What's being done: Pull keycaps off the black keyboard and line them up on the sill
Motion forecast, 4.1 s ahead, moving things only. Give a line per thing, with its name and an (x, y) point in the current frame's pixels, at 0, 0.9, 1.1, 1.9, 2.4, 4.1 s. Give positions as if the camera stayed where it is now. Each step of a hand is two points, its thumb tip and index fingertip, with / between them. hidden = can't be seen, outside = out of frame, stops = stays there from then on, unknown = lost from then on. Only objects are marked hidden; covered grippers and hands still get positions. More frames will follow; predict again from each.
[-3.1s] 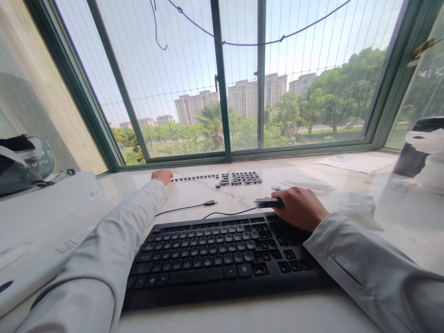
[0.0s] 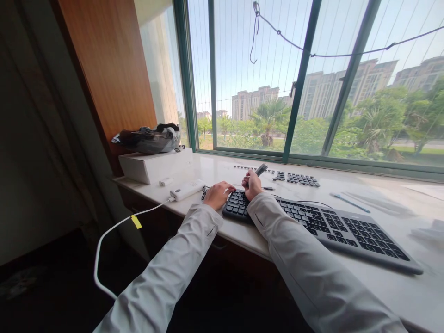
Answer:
dark keycap puller tool: (259, 172) (250, 169) (247, 169) (245, 168) (243, 168) (262, 159)
right hand: (250, 167)/(249, 175) (242, 164)/(241, 173) (240, 163)/(239, 172) unknown

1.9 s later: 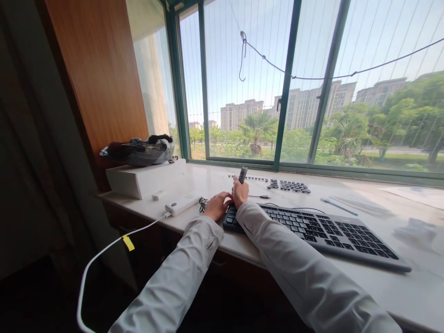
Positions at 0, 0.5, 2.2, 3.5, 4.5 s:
dark keycap puller tool: (242, 179) (240, 179) (259, 169) (301, 201) (306, 205)
black keycap: hidden hidden (225, 198) hidden (224, 174)
left hand: (231, 201)/(233, 199) (232, 200)/(234, 197) (230, 198)/(231, 195) (233, 195)/(233, 193) (225, 175)/(223, 174)

